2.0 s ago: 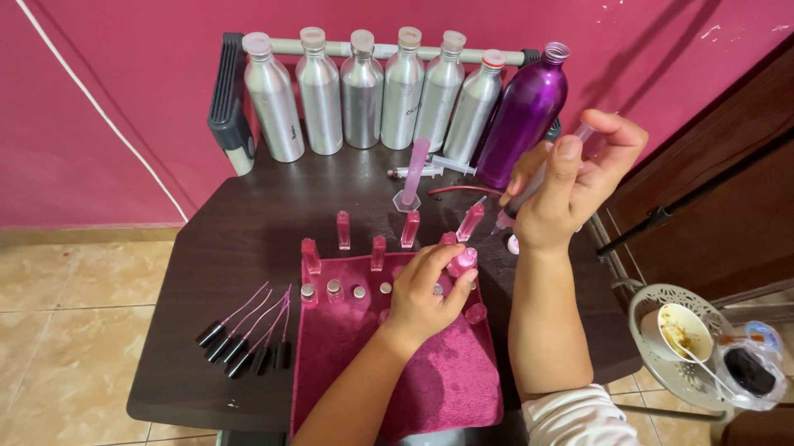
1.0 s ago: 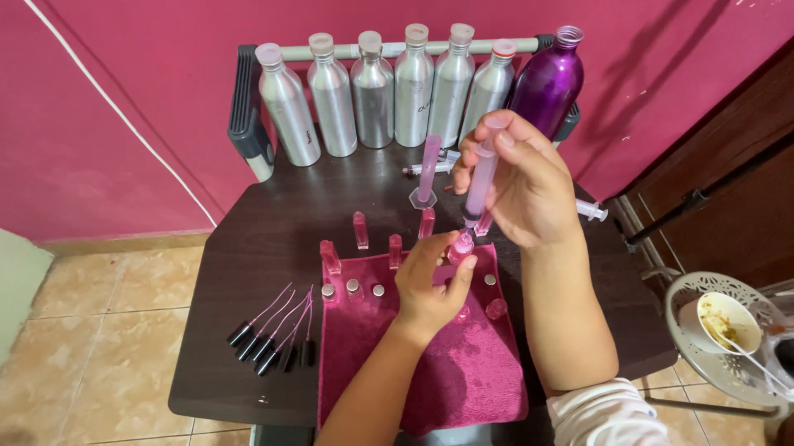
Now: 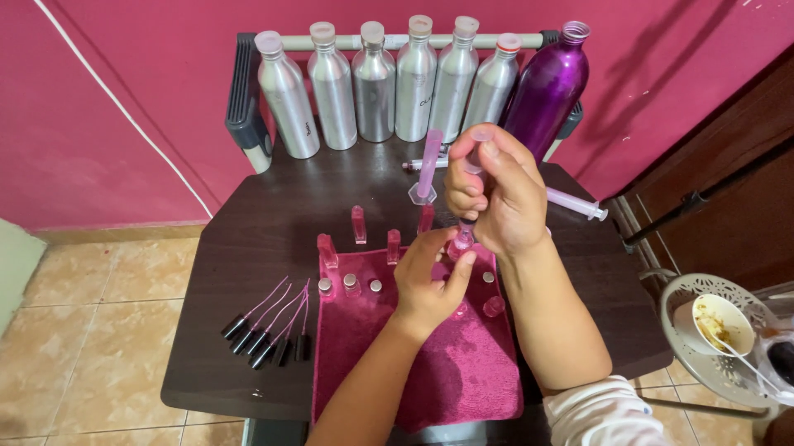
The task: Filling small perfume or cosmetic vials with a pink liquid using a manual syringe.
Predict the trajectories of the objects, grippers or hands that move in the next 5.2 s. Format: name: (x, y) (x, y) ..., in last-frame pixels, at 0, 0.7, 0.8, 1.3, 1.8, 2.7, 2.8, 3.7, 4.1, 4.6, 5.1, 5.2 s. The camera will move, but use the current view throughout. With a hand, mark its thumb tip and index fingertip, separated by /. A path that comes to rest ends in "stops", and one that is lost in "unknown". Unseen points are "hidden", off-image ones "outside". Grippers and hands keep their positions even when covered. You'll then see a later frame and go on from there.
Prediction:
large translucent plastic syringe: (474, 182) (482, 175) (480, 176) (480, 186) (484, 188) (484, 183) (489, 181) (496, 177) (507, 178) (510, 180) (512, 174) (513, 174)
right hand: (486, 144)/(458, 153) (501, 129)/(467, 132) (499, 132)/(464, 133) (485, 154)/(468, 154) (497, 154)/(477, 147) (497, 140)/(472, 131) (510, 141)/(477, 135) (517, 137)/(493, 126) (538, 132)/(503, 109) (543, 133)/(509, 106) (552, 130)/(522, 99) (552, 138)/(526, 111)

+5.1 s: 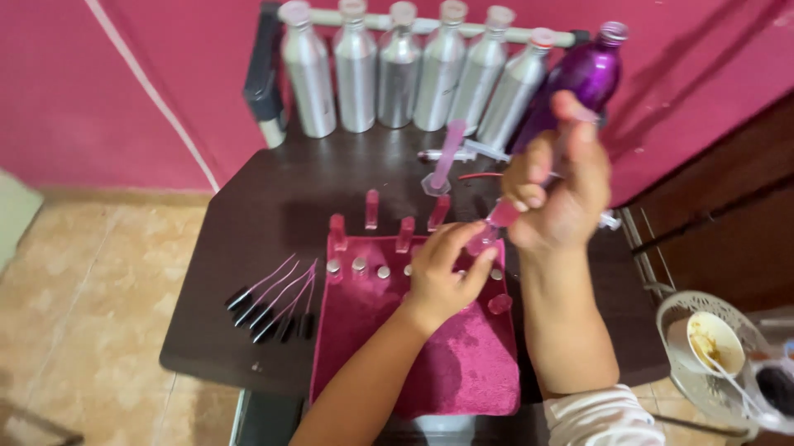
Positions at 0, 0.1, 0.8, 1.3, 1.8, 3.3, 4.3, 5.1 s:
large translucent plastic syringe: (542, 171) (545, 170) (538, 174) (552, 182) (551, 177) (612, 190) (533, 181) (585, 191)
small faceted pink glass bottle: (480, 240) (480, 241) (464, 246) (470, 245) (478, 245) (453, 245) (454, 246) (464, 251)
left hand: (496, 246)/(484, 225) (491, 246)/(484, 225) (476, 253)/(465, 229) (480, 249)/(472, 231) (491, 252)/(484, 232) (457, 241)/(456, 231) (467, 249)/(453, 227) (470, 250)/(465, 236)
right hand: (590, 130)/(563, 95) (591, 137)/(568, 107) (583, 140)/(574, 127) (609, 144)/(580, 170) (615, 138)/(574, 129) (727, 152)/(643, 203) (592, 155)/(559, 154) (690, 144)/(592, 192)

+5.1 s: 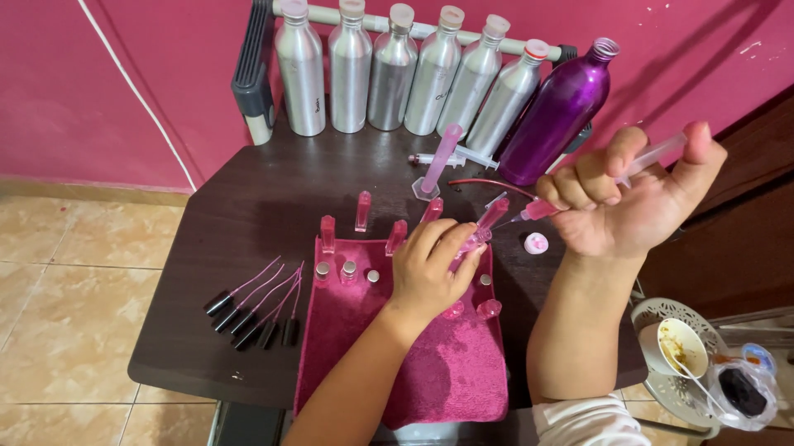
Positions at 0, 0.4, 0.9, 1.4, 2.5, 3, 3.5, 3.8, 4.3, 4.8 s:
large translucent plastic syringe: (604, 177) (604, 182) (593, 184) (597, 189) (600, 185) (649, 164) (639, 169) (628, 181) stops
right hand: (704, 134)/(614, 177) (702, 139)/(623, 189) (676, 141)/(610, 194) (678, 146)/(617, 196) (680, 137)/(622, 177) (764, 139)/(710, 136) (745, 139)/(691, 136) (718, 155)/(668, 146) (727, 147)/(659, 155) (724, 146)/(655, 154)

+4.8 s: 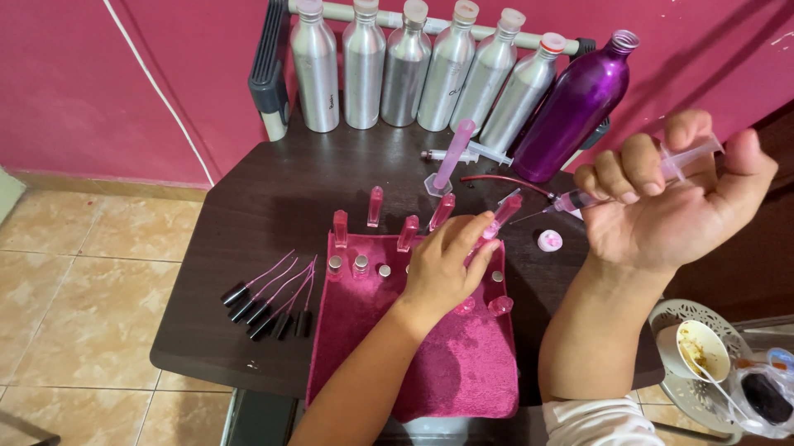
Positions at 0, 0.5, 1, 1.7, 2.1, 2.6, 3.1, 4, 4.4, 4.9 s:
large translucent plastic syringe: (638, 175) (623, 182) (601, 160) (572, 155) (538, 162) (540, 162) (530, 163) (540, 157) (538, 167) (547, 168)
left hand: (493, 240)/(489, 217) (495, 241)/(487, 216) (495, 245)/(474, 210) (492, 244)/(464, 210) (490, 242)/(468, 209) (491, 244)/(469, 212) (490, 240)/(465, 209) (492, 242)/(466, 209) (492, 242)/(461, 208) (487, 237)/(453, 202)
right hand: (743, 140)/(670, 148) (703, 143)/(665, 183) (661, 123)/(624, 120) (615, 113)/(597, 120) (578, 119)/(548, 115) (590, 120)/(552, 106) (561, 118)/(532, 98) (576, 122)/(548, 116) (580, 133)/(561, 120) (600, 139)/(574, 121)

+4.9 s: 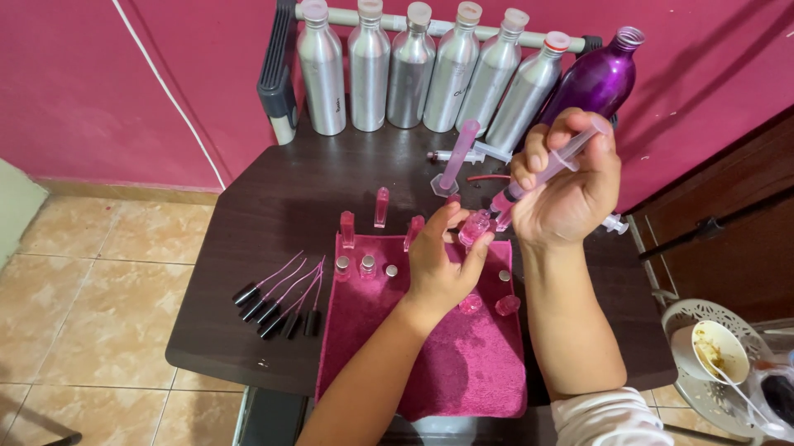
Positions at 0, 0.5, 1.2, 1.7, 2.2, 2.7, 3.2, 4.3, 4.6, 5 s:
large translucent plastic syringe: (548, 166) (550, 167) (557, 167) (562, 169) (558, 167) (559, 173) (563, 171) (629, 174) (630, 178) (571, 154)
left hand: (491, 236)/(456, 202) (495, 239)/(466, 208) (498, 242)/(474, 214) (496, 243)/(474, 216) (497, 244)/(471, 219) (500, 245)/(477, 223) (502, 248)/(481, 225) (477, 248)/(478, 222) (482, 239)/(477, 220) (477, 233)/(466, 212)
right hand: (602, 136)/(575, 118) (609, 132)/(579, 103) (622, 130)/(587, 95) (628, 133)/(591, 98) (595, 137)/(580, 140) (613, 131)/(574, 134) (623, 131)/(578, 127) (740, 135)/(675, 186) (747, 137)/(686, 177) (627, 139)/(602, 114)

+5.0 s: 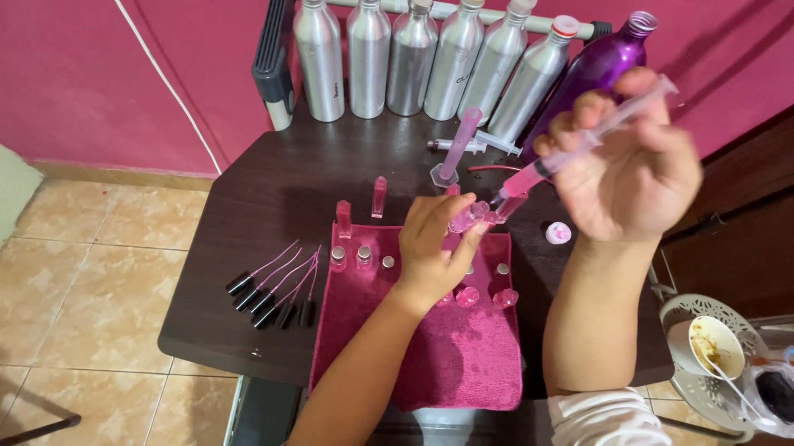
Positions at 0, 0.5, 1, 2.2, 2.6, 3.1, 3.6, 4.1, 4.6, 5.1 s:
large translucent plastic syringe: (584, 140) (550, 149) (507, 135) (582, 152) (639, 160) (643, 158) (645, 159) (643, 160) (639, 160) (635, 162)
small faceted pink glass bottle: (468, 218) (447, 210) (442, 205) (465, 216) (474, 220) stops
left hand: (481, 222)/(471, 201) (457, 218)/(451, 191) (452, 214)/(442, 185) (479, 220)/(469, 201) (484, 219)/(477, 205) (486, 219)/(478, 206) stops
right hand: (645, 125)/(620, 97) (663, 97)/(574, 50) (630, 117)/(667, 19) (702, 105)/(580, 157) (760, 118)/(667, 179) (760, 117)/(679, 162) (754, 116)/(680, 163) (748, 117)/(679, 166) (738, 118)/(680, 166) (731, 118)/(679, 168)

